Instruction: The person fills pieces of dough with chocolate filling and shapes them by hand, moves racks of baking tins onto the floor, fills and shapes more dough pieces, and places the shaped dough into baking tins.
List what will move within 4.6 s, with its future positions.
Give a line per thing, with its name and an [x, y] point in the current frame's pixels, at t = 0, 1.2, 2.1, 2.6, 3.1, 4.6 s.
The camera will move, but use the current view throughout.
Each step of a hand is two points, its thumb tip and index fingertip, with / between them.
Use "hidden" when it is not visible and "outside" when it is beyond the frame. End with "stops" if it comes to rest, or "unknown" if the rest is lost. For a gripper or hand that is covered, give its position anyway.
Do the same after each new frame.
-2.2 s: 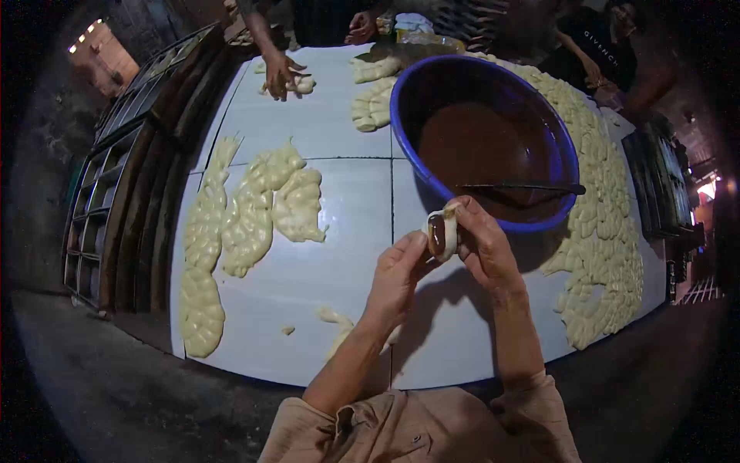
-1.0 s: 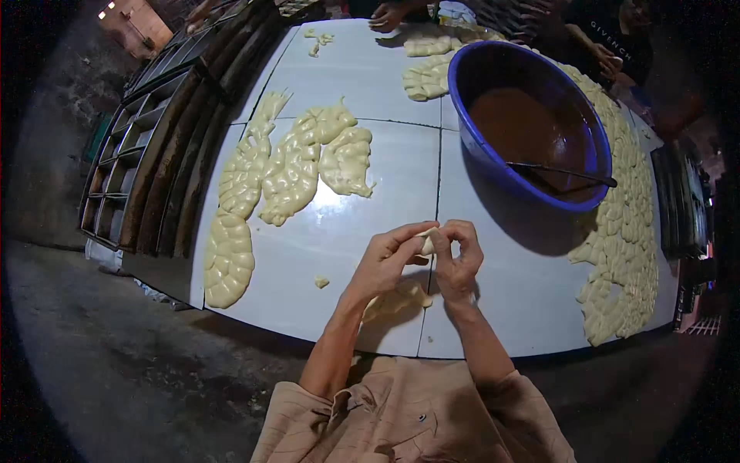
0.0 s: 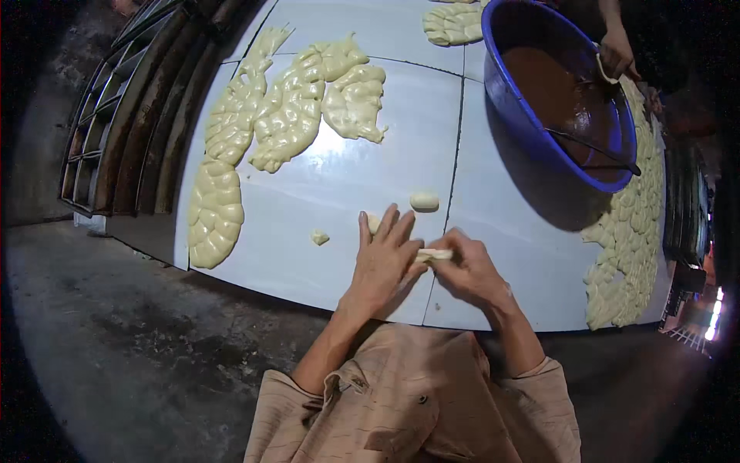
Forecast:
small filled dough piece: [437, 255] [481, 226] [516, 253] [521, 130] [550, 145] [464, 210]
left hand: [422, 267]/[417, 236] [430, 286]/[419, 221] [531, 283]/[504, 187] [467, 214]/[464, 194] [509, 169]/[515, 167] [461, 204]/[468, 192]
right hand: [435, 263]/[433, 249] [491, 247]/[483, 210] [545, 245]/[534, 232] [523, 125]/[522, 124] [558, 112]/[551, 113] [470, 198]/[478, 194]

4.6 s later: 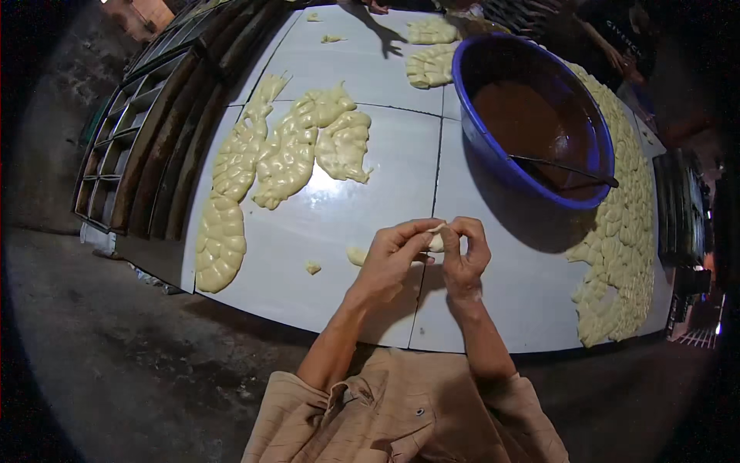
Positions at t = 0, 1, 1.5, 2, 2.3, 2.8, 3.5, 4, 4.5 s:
small filled dough piece: [437, 240] [403, 230] [388, 222] stops
small filled dough piece: hidden hidden hidden [390, 258] [392, 268] [426, 261] [431, 251] [462, 259] [507, 164]
left hand: [432, 233]/[440, 223] [320, 257]/[316, 243] [322, 273]/[315, 261] [384, 281]/[374, 270] [382, 278]/[378, 270] [384, 277]/[382, 275] [422, 252]/[423, 248] [477, 279]/[462, 207] [448, 227]/[447, 216]
right hand: [441, 228]/[449, 224] [409, 234]/[408, 210] [391, 236]/[382, 199] [393, 246]/[384, 245] [382, 273]/[383, 263] [409, 265]/[411, 259] [436, 253]/[434, 233] [477, 253]/[469, 238] [505, 152]/[507, 152]

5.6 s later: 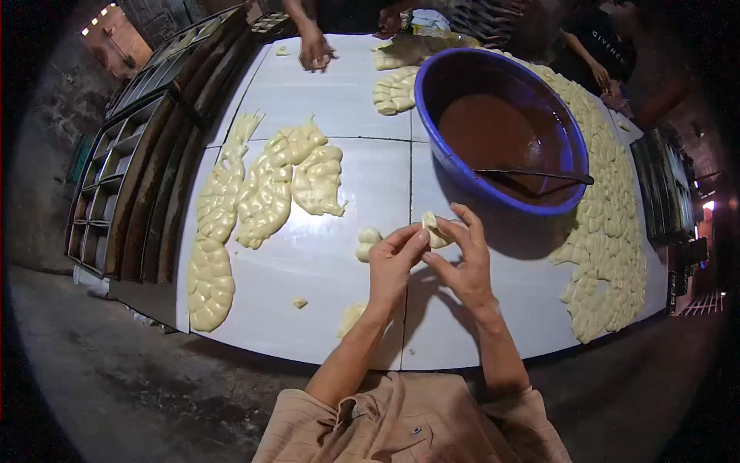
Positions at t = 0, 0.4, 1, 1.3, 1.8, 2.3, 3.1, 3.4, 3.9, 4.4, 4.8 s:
small filled dough piece: [435, 230] [418, 250] [423, 263] [404, 267] [394, 254] [365, 262] stops
small filled dough piece: hidden hidden hidden hidden hidden hidden [382, 310] [388, 315] [402, 291] [432, 286] [503, 187]
left hand: [421, 229]/[424, 224] [414, 226]/[416, 223] [415, 254]/[426, 245] [403, 260]/[406, 257] [371, 267]/[367, 220] [357, 276]/[349, 231] [370, 322]/[365, 311] [365, 327]/[361, 316] [403, 309]/[390, 274] [440, 305]/[407, 234] [469, 274]/[442, 228]
right hand: [433, 250]/[440, 222] [422, 249]/[417, 236] [427, 252]/[439, 248] [409, 262]/[417, 258] [403, 252]/[402, 242] [374, 263]/[373, 244] [377, 311]/[376, 304] [375, 322]/[378, 321] [403, 290]/[398, 276] [429, 288]/[426, 275] [508, 173]/[503, 173]

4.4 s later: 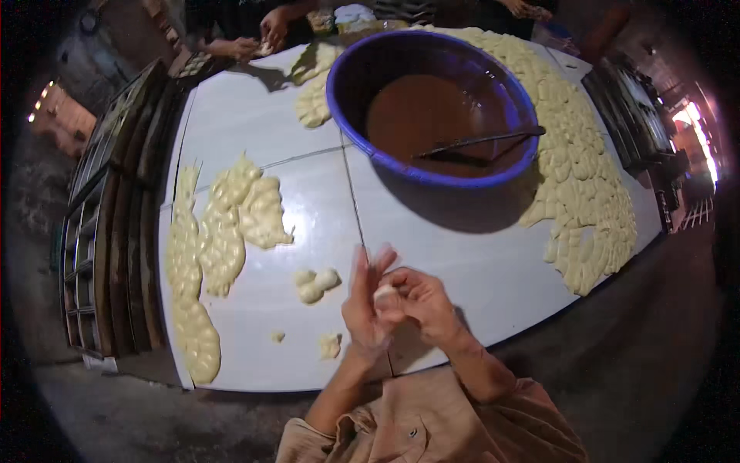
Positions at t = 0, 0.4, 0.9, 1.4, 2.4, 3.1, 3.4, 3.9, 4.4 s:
small filled dough piece: [385, 295] [436, 170] [423, 166] [416, 193] [364, 247] [336, 282] [325, 247] [314, 271] [320, 268]
small filled dough piece: [331, 345] [331, 345] [331, 345] [331, 345] [331, 345] [331, 345] [331, 345] [331, 345] [337, 329]
left hand: [394, 314]/[348, 250] [426, 269]/[389, 229] [402, 267]/[396, 248] [393, 203]/[410, 195] [355, 235]/[359, 227] [330, 277]/[333, 261] [316, 296]/[282, 261] [316, 300]/[295, 258] [301, 345]/[285, 325]
right hand: [383, 297]/[378, 285] [436, 155]/[432, 156] [418, 162]/[420, 166] [427, 156]/[420, 159] [370, 255]/[363, 243] [337, 285]/[337, 270] [329, 251]/[329, 237] [325, 275]/[321, 252] [334, 326]/[323, 315]

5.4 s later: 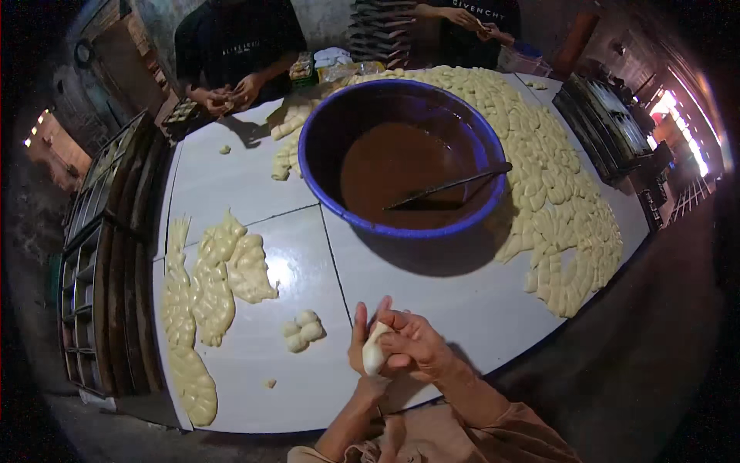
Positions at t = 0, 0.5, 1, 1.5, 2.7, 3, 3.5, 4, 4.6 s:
small filled dough piece: [375, 350] [403, 223] [405, 228] [357, 284] [340, 335] [334, 320] stops
left hand: [393, 353]/[352, 300] [379, 316]/[373, 299] [387, 268]/[398, 258] [358, 289]/[355, 277] [333, 322]/[338, 312] [301, 337]/[286, 318] [325, 334]/[308, 313] [484, 284]/[478, 268] [503, 246]/[507, 237]
right hand: [382, 336]/[369, 326] [399, 222]/[401, 218] [403, 196]/[398, 200] [370, 299]/[365, 275] [350, 340]/[346, 317] [345, 317]/[342, 309] [379, 313]/[378, 299] [539, 274]/[537, 272] [523, 248]/[524, 244]

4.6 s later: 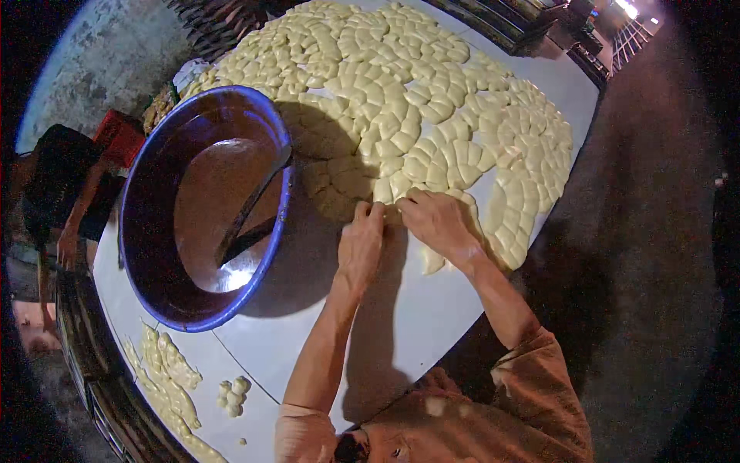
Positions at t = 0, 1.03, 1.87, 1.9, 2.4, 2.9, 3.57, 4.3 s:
strip of raw dough: [390, 212] [317, 391] [297, 395] [298, 393] [290, 397] [319, 429] stops
small lump of raw dough: hidden hidden [357, 376] [357, 377] [359, 375] [343, 366] [320, 370] [315, 368]
left hand: [379, 224]/[379, 210] [334, 425]/[308, 411] [342, 397]/[331, 382] [341, 396]/[330, 381] [341, 390]/[327, 375] [360, 395]/[321, 367] [312, 379]/[282, 347] [304, 381]/[256, 348]
right hand: [409, 212]/[408, 207] [371, 391]/[359, 377] [350, 378]/[346, 369] [349, 377]/[345, 367] [348, 381]/[348, 374] [360, 368]/[346, 353] [329, 374]/[317, 350] [315, 371]/[310, 355]

